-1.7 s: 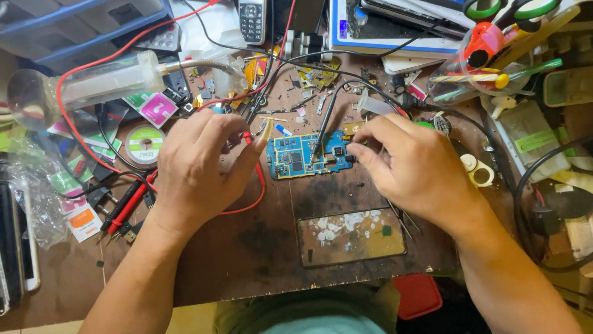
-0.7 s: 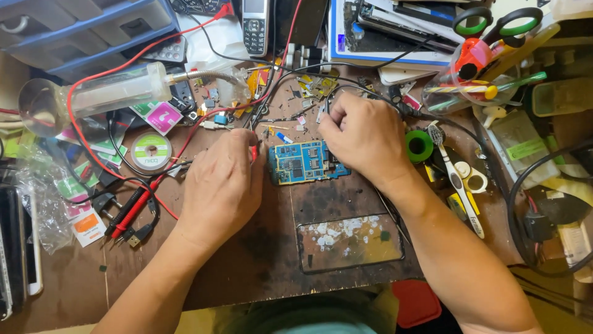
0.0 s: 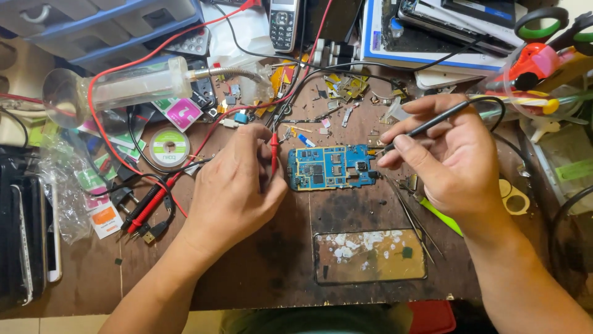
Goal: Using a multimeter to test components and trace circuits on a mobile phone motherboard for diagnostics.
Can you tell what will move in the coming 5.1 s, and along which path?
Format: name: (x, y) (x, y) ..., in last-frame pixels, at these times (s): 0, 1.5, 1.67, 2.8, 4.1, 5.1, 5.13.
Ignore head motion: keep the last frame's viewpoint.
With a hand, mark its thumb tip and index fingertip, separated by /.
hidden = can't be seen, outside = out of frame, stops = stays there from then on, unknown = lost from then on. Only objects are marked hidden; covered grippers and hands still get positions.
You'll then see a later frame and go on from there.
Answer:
red multimeter probe: (274, 151) (266, 166) (280, 165) (311, 156) (312, 167) stops
black multimeter probe: (428, 124) (410, 157) (416, 155) (394, 154) (394, 159) (390, 155) (389, 155)
left hand: (278, 164)/(266, 140) (272, 163)/(297, 143) (297, 165)/(307, 152) (322, 159)/(322, 152) (329, 164)/(323, 163) stops
right hand: (399, 139)/(412, 113) (371, 156)/(374, 146) (376, 153)/(381, 147) (366, 152)/(365, 147) (363, 161)/(363, 152) (356, 155)/(359, 152) (354, 155)/(358, 151)

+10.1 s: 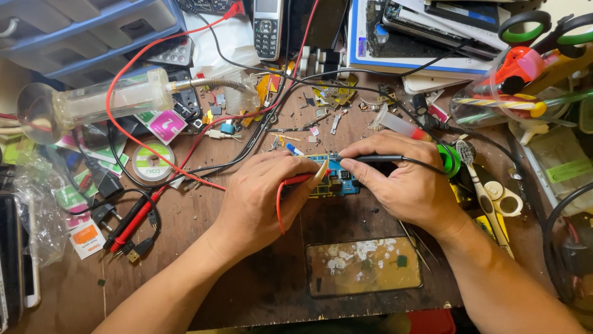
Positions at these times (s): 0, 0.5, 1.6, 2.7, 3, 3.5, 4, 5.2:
red multimeter probe: (301, 178) (300, 182) (291, 190) (294, 190) (294, 190) (294, 190) (295, 191) (277, 174)
left hand: (319, 177)/(313, 175) (318, 178)/(314, 176) (306, 184)/(300, 191) (308, 186)/(301, 189) (307, 187)/(301, 190) (308, 187)/(301, 190) (312, 185)/(303, 192) (292, 167)/(294, 166)

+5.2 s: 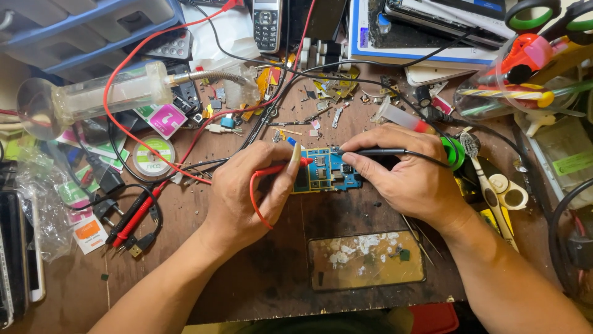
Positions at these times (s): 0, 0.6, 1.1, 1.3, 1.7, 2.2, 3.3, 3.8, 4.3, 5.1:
red multimeter probe: (277, 169) (288, 163) (252, 161) (252, 161) (261, 162) (266, 161) (284, 174) (286, 172) (277, 174) (278, 183)
black multimeter probe: (373, 151) (375, 151) (381, 154) (372, 174) (367, 175) (373, 165) (386, 170) (390, 175) (396, 169) (392, 163)
blue phone motherboard: (322, 171) (322, 171) (322, 171) (322, 171) (319, 166) (321, 161) (329, 162) (335, 163) (327, 164) (324, 160)
left hand: (292, 162)/(295, 161) (301, 162)/(303, 155) (267, 150)/(266, 162) (268, 149)/(267, 161) (277, 153)/(275, 161) (281, 153)/(278, 156) (303, 170)/(306, 166) (300, 172)/(302, 167) (293, 171)/(297, 166) (299, 179)/(292, 178)
right hand: (346, 155)/(346, 152) (346, 155)/(346, 152) (347, 153)/(351, 149) (336, 176)/(336, 169) (336, 174)/(337, 168) (342, 164)/(343, 158) (354, 172)/(353, 170) (362, 180)/(365, 184) (367, 170)/(365, 172) (363, 165)/(360, 162)

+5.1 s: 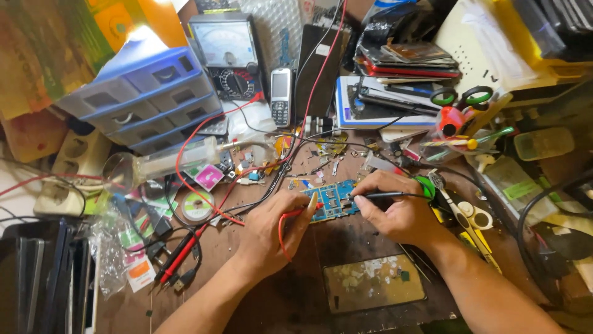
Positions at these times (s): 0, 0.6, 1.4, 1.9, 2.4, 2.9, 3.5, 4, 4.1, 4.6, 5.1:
red multimeter probe: (298, 212) (300, 210) (301, 212) (299, 211) (295, 203) (278, 200) (292, 203) (299, 206) stops
black multimeter probe: (378, 195) (376, 195) (380, 195) (377, 193) (374, 193) (362, 195) (355, 192) (358, 191) stops
left hand: (313, 207)/(308, 208) (312, 208)/(313, 205) (317, 205)/(312, 206) (314, 208)/(313, 205) (310, 200)/(309, 197) (290, 191)/(291, 195) (301, 199)/(301, 199) (312, 203)/(313, 200) stops
right hand: (357, 198)/(355, 196) (356, 196)/(355, 193) (358, 195)/(357, 192) (356, 192)/(351, 189) (351, 193)/(349, 188) (345, 192)/(339, 190) (338, 193)/(333, 189) stops

